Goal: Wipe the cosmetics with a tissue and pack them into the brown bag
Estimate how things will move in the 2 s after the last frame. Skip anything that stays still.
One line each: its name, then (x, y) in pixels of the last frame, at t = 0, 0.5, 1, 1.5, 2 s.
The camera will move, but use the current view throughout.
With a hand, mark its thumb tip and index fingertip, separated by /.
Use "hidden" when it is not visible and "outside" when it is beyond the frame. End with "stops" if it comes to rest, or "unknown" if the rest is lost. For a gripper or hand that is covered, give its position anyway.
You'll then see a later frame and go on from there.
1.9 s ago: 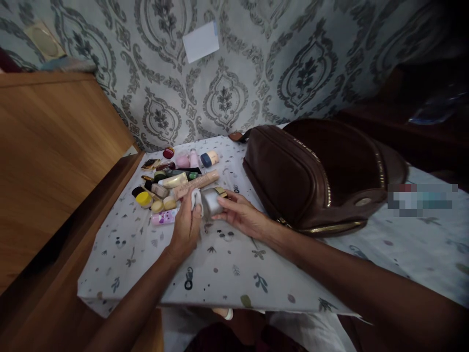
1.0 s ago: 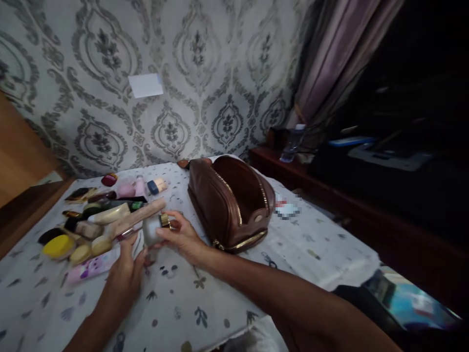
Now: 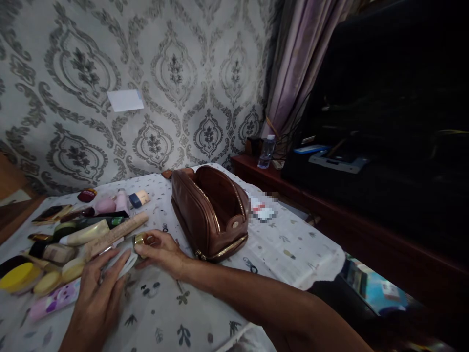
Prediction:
white tissue: (128, 263) (111, 260) (98, 273) (100, 268) (97, 266)
frosted jar with gold lid: (139, 244) (128, 259) (119, 265) (124, 256) (119, 258)
left hand: (121, 277)/(129, 252) (113, 265)/(117, 251) (109, 272)/(120, 262) (119, 274)/(114, 250) (112, 267)/(119, 252)
right hand: (135, 249)/(139, 242) (121, 282)/(128, 268) (115, 293)/(113, 249) (115, 281)/(123, 255) (122, 276)/(118, 240)

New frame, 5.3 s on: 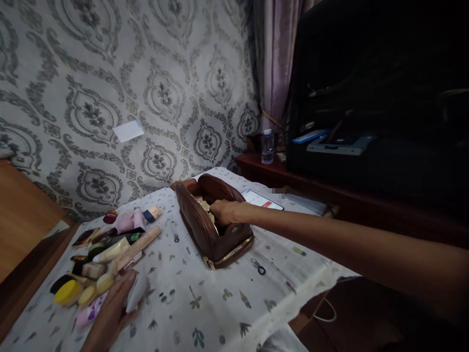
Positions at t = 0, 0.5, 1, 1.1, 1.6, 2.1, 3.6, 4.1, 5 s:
white tissue: (136, 291) (140, 292) (140, 290) (139, 289) (137, 287) (136, 295) (75, 282) (134, 279) (130, 268)
small jar with yellow lid: (68, 293) (68, 293) (68, 293) (68, 293) (68, 293) (68, 293) (90, 277) (148, 271) (139, 267)
right hand: (215, 227)/(212, 218) (196, 202)/(213, 217) (173, 239)/(195, 251) (157, 261)/(180, 273) (135, 268)/(156, 279) (132, 284)/(146, 302) (137, 288)/(156, 286) (144, 286)/(143, 275) (142, 280)/(141, 260)

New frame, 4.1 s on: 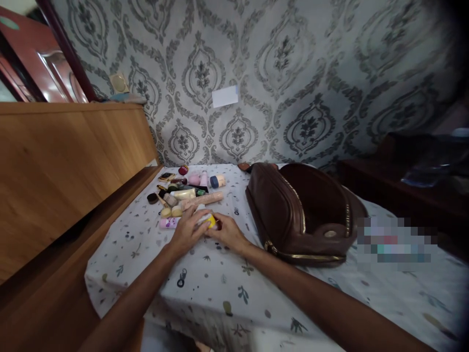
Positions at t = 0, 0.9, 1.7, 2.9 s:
white tissue: (202, 221) (198, 212) (208, 212) (205, 211)
small jar with yellow lid: (210, 222) (204, 215) (215, 214) (214, 212)
left hand: (208, 222)/(212, 213) (208, 213)/(207, 209) (217, 219)/(214, 203) (214, 216)/(212, 206)
right hand: (204, 231)/(204, 223) (206, 225)/(207, 211) (216, 209)/(212, 209) (218, 207)/(214, 209)

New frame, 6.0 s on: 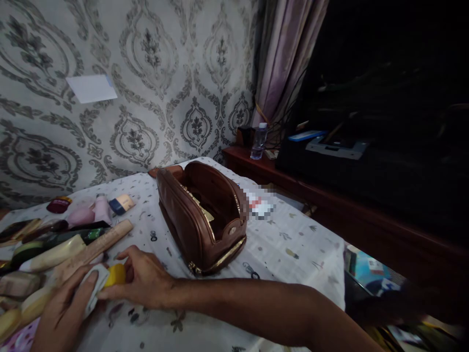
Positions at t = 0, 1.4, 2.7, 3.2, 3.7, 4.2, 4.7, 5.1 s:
white tissue: (93, 285) (91, 285) (78, 298) (79, 337) (183, 338) (230, 297) (229, 299) (231, 303)
small jar with yellow lid: (112, 277) (102, 293) (104, 270) (109, 268) (184, 184) (220, 220) hidden hidden
left hand: (95, 273)/(109, 263) (96, 269)/(101, 280) (101, 266)/(110, 269) (96, 299)/(108, 311) (183, 307)/(194, 266) (224, 275)/(227, 242) (222, 278)/(227, 245) (222, 279)/(226, 244)
right hand: (91, 308)/(113, 261) (102, 305)/(102, 283) (92, 288)/(110, 260) (107, 280)/(107, 257) (179, 201)/(181, 171) (224, 230)/(218, 220) (217, 229)/(211, 226) (220, 235)/(204, 216)

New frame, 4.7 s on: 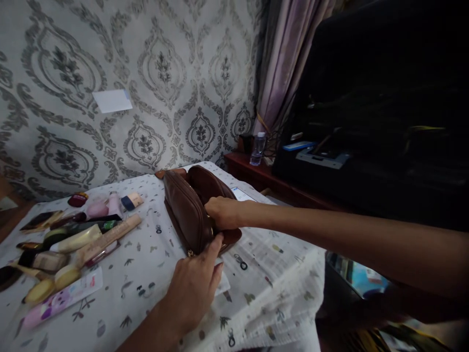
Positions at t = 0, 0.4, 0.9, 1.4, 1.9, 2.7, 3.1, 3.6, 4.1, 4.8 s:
white tissue: (221, 280) (222, 282) (221, 284) (222, 284) (222, 283) hidden hidden hidden (128, 243) (133, 200)
left hand: (216, 263)/(222, 237) (216, 263)/(221, 237) (216, 263)/(220, 236) (217, 265)/(221, 238) (216, 264)/(222, 237) (205, 274)/(211, 272) (141, 277)/(144, 274) (137, 284)/(135, 285) (128, 240)/(130, 237) (136, 206)/(133, 197)
right hand: (214, 224)/(210, 222) (217, 229)/(204, 213) (213, 233)/(201, 208) (215, 236)/(203, 216) (239, 223)/(235, 227) (201, 263)/(187, 260) (148, 284)/(131, 278) (132, 234)/(131, 225) (139, 230)/(135, 227) (140, 234)/(134, 228)

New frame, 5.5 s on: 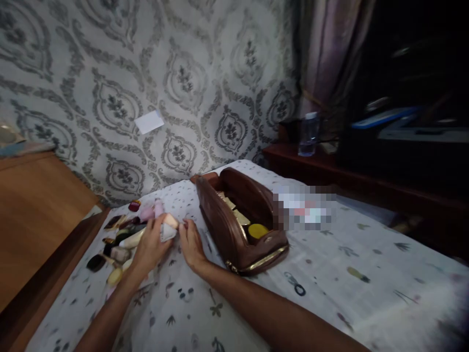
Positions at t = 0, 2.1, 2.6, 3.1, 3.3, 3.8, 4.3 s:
white tissue: (167, 233) (141, 198) (136, 237) (146, 287) (138, 293) (156, 289) (144, 271)
peach jar with blue lid: (171, 222) (169, 244) (168, 232) stops
clear jar with rose-gold lid: hidden (145, 200) (151, 235) (165, 271) (162, 272) (169, 271) (167, 271)
left hand: (169, 234)/(167, 214) (150, 197)/(143, 193) (142, 232)/(149, 219) (156, 301)/(145, 263) (141, 301)/(143, 281) (148, 297)/(167, 279) (150, 262)/(158, 254)
right hand: (183, 225)/(180, 221) (169, 244)/(168, 232) (168, 238)/(167, 225) (156, 292)/(153, 252) (156, 295)/(154, 256) (163, 290)/(151, 249) (158, 293)/(152, 252)

